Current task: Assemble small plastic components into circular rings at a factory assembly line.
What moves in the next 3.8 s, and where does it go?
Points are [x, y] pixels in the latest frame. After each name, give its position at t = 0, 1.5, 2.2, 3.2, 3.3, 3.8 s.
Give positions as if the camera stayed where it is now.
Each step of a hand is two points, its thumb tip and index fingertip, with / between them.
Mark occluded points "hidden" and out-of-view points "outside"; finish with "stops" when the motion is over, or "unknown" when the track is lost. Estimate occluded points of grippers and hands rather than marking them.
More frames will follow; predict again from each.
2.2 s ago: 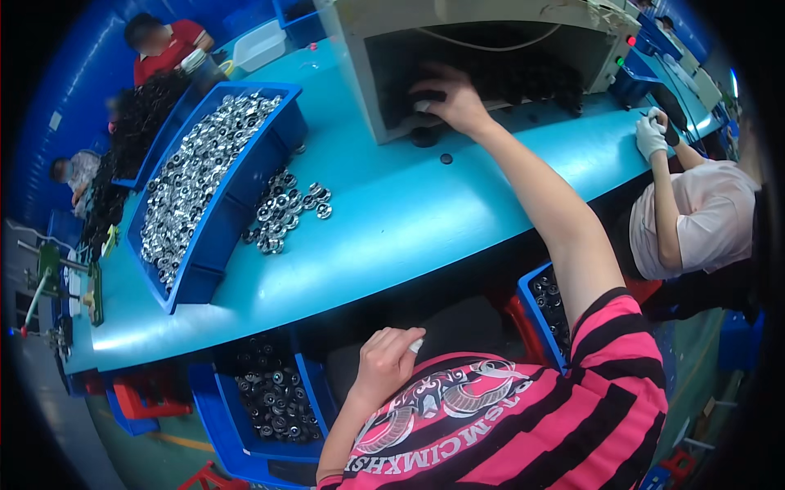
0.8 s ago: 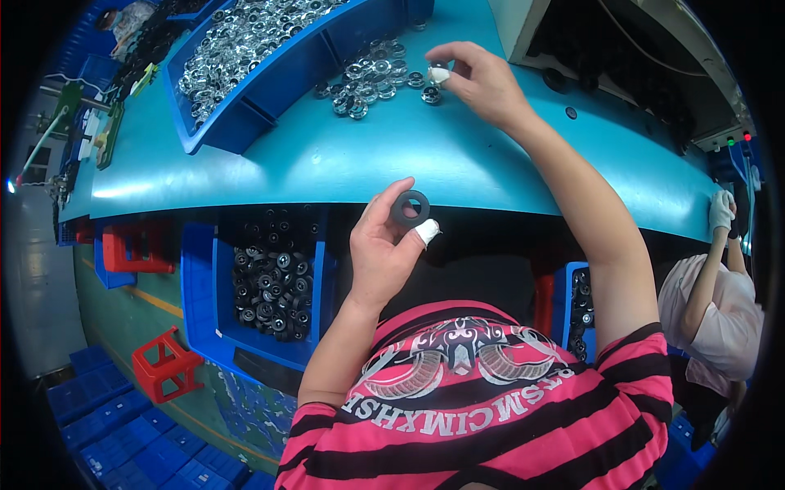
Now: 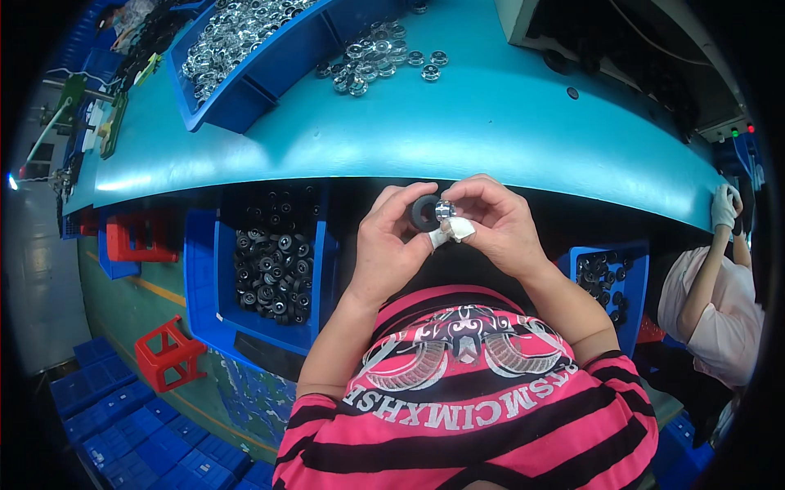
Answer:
black rubber toy tire: [426, 213] [430, 219] [424, 220] [432, 216] [434, 216] [409, 228]
chrome wheel hub: [444, 211] [438, 223] [422, 225] [432, 218] [434, 217] [409, 229]
left hand: [440, 231]/[435, 187] [434, 236]/[433, 197] [427, 224]/[430, 203] [436, 229]/[430, 193] [438, 231]/[430, 193] [395, 243]/[398, 206]
right hand: [450, 225]/[445, 197] [449, 238]/[446, 216] [437, 249]/[433, 211] [446, 232]/[434, 207] [447, 232]/[435, 207] [461, 226]/[456, 190]

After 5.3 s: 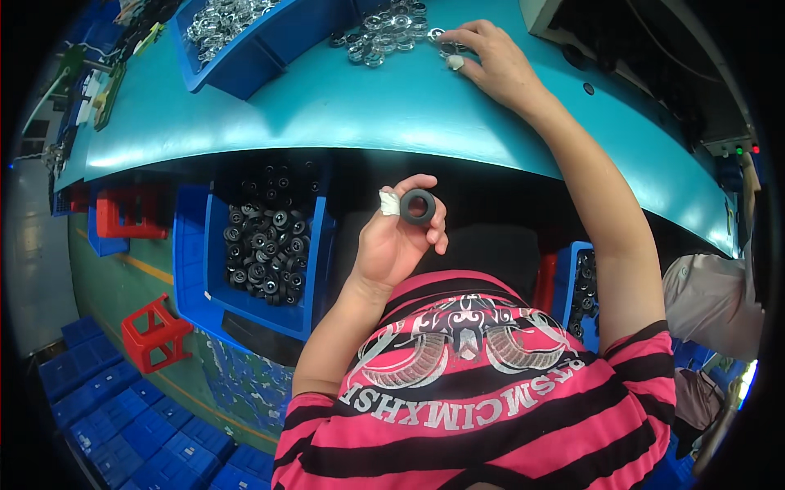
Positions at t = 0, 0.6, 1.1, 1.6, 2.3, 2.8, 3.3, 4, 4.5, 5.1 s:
black rubber toy tire: [417, 206] [413, 202] [429, 208] [435, 213] [446, 220] [441, 214] [445, 217] [439, 210] [432, 212] [440, 207]
chrome wheel hub: [451, 45] [482, 60] [474, 215] [461, 217] [463, 216] [483, 211] [469, 223] [437, 214] [432, 216] [440, 209]
left hand: [379, 186]/[431, 178] [374, 185]/[422, 174] [437, 222]/[430, 189] [441, 232]/[435, 189] [454, 243]/[457, 187] [435, 228]/[442, 187] [440, 240]/[441, 192] [443, 217]/[443, 193] [436, 211]/[438, 195] [439, 205]/[443, 184]
right hand: [457, 58]/[443, 36] [483, 72]/[475, 50] [479, 231]/[470, 203] [467, 233]/[458, 204] [464, 232]/[464, 203] [479, 230]/[477, 197] [470, 237]/[467, 210] [463, 226]/[464, 198] [448, 237]/[443, 204] [457, 220]/[449, 197]

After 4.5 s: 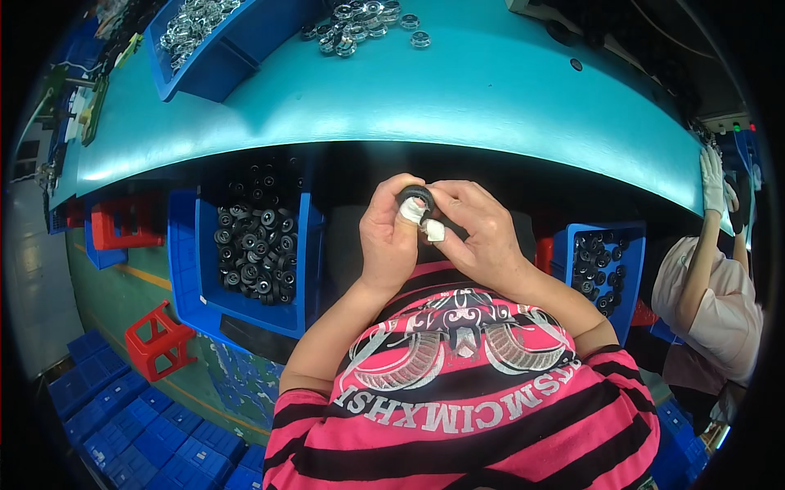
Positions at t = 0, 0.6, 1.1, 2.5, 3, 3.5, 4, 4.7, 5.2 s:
black rubber toy tire: [416, 202] [425, 195] [426, 198] [397, 194] [328, 197] hidden hidden hidden hidden
chrome wheel hub: [416, 206] [425, 198] [426, 200] [397, 194] [328, 197] hidden hidden hidden hidden
black rubber toy tire: hidden hidden hidden hidden hidden [560, 18] [405, 193] stops
chrome wheel hub: [420, 39] [420, 39] [420, 39] [420, 39] [420, 39] [420, 39] [420, 39] [442, 44] [443, 196]
left hand: [420, 200]/[421, 183] [424, 194]/[427, 172] [429, 202]/[428, 175] [415, 212]/[399, 168] [334, 211]/[317, 170] [353, 205]/[344, 168] [377, 184]/[409, 160] [367, 186]/[396, 171] [367, 180]/[393, 178]
right hand: [435, 227]/[427, 193] [444, 209]/[433, 185] [448, 207]/[438, 184] [515, 12]/outside outside [546, 38]/[558, 8] [430, 67]/[422, 37] [439, 57]/[426, 38] [451, 209]/[436, 180]

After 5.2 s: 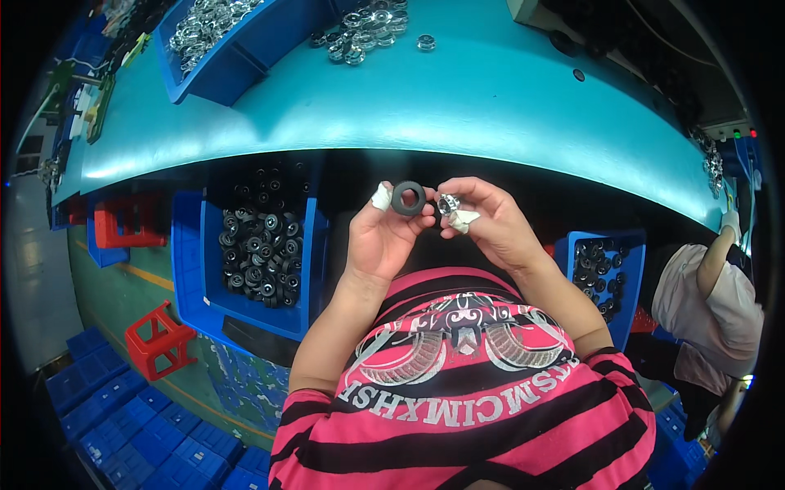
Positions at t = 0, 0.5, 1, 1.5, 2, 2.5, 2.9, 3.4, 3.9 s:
black rubber toy tire: [408, 198] [404, 197] [406, 198] [412, 199] [408, 198] [422, 202] [428, 200] [431, 205] [419, 198]
chrome wheel hub: [448, 203] [452, 202] [451, 200] [438, 206] [452, 202] [435, 209] [441, 204] [431, 205] [422, 203]
left hand: [374, 186]/[399, 185] [373, 190]/[392, 186] [370, 190]/[393, 187] [383, 194]/[403, 191] [377, 195]/[403, 190] [407, 207]/[411, 197] [435, 217]/[419, 186] [441, 221]/[421, 193] [423, 201]/[421, 181]
right hand: [455, 216]/[441, 188] [453, 218]/[450, 187] [451, 220]/[446, 190] [439, 224]/[445, 194] [452, 220]/[461, 191] [437, 224]/[441, 201] [442, 218]/[445, 194] [444, 218]/[436, 191] [443, 217]/[436, 180]

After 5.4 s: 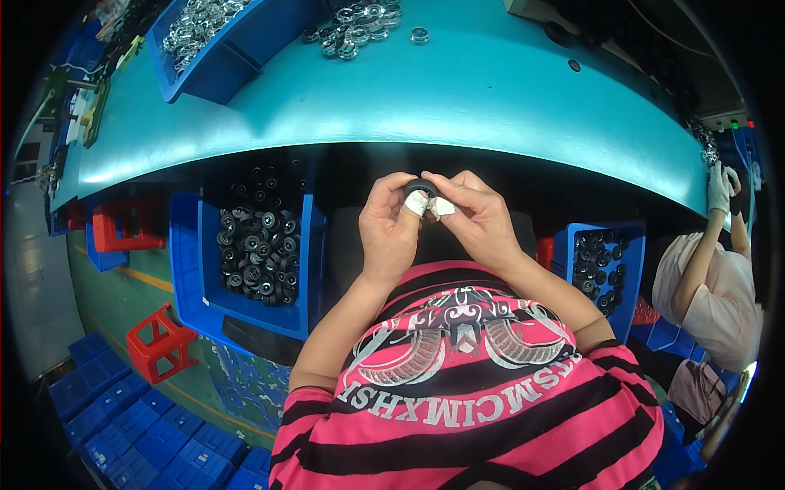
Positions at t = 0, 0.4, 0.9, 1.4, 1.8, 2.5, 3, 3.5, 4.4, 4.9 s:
black rubber toy tire: hidden hidden hidden hidden hidden [431, 184] [405, 188] [399, 187] [403, 193] [404, 192]
chrome wheel hub: [420, 36] [420, 36] [420, 36] [420, 36] [420, 36] [420, 36] [422, 35] [453, 125] [454, 195] [447, 191]
left hand: [422, 196]/[415, 179] [432, 203]/[420, 166] [437, 208]/[428, 169] [256, 253]/[241, 230] [333, 218]/[331, 196] [453, 210]/[432, 152] [429, 208]/[401, 162] [424, 208]/[396, 165] [368, 190]/[416, 165] [371, 192]/[411, 164]
right hand: [435, 210]/[425, 178] [447, 194]/[432, 170] [452, 190]/[437, 171] [565, 46]/[560, 29] outside [452, 186]/[440, 158] [423, 43]/[414, 23] [453, 139]/[441, 116] [451, 213]/[448, 177] [450, 214]/[450, 175]

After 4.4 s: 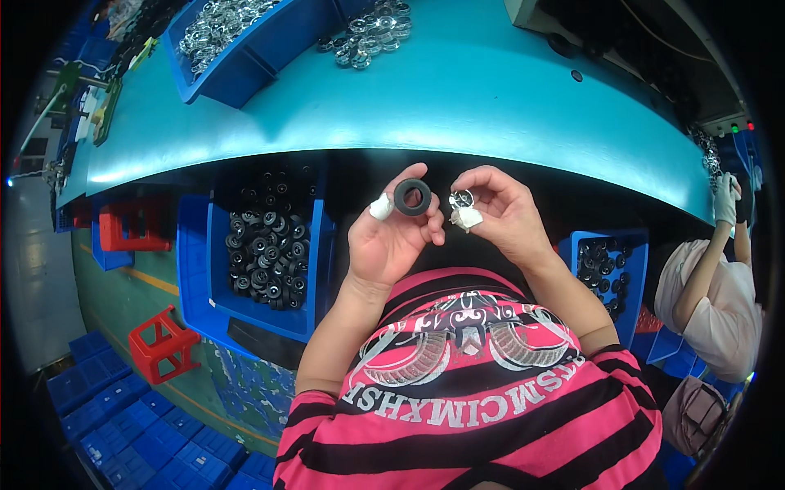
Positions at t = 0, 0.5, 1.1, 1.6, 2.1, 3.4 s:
black rubber toy tire: [412, 197] [414, 197] [422, 200] [431, 198] [421, 200] [425, 195]
chrome wheel hub: [461, 200] [454, 196] [447, 205] [441, 203] [421, 204] [425, 198]
left hand: [380, 194]/[425, 171] [382, 196]/[420, 170] [397, 201]/[428, 173] [430, 211]/[434, 181] [420, 202]/[425, 182] [424, 194]/[429, 177]
right hand: [458, 217]/[455, 183] [457, 218]/[457, 181] [450, 220]/[447, 190] [455, 213]/[452, 197] [441, 215]/[436, 193] [443, 204]/[437, 191]

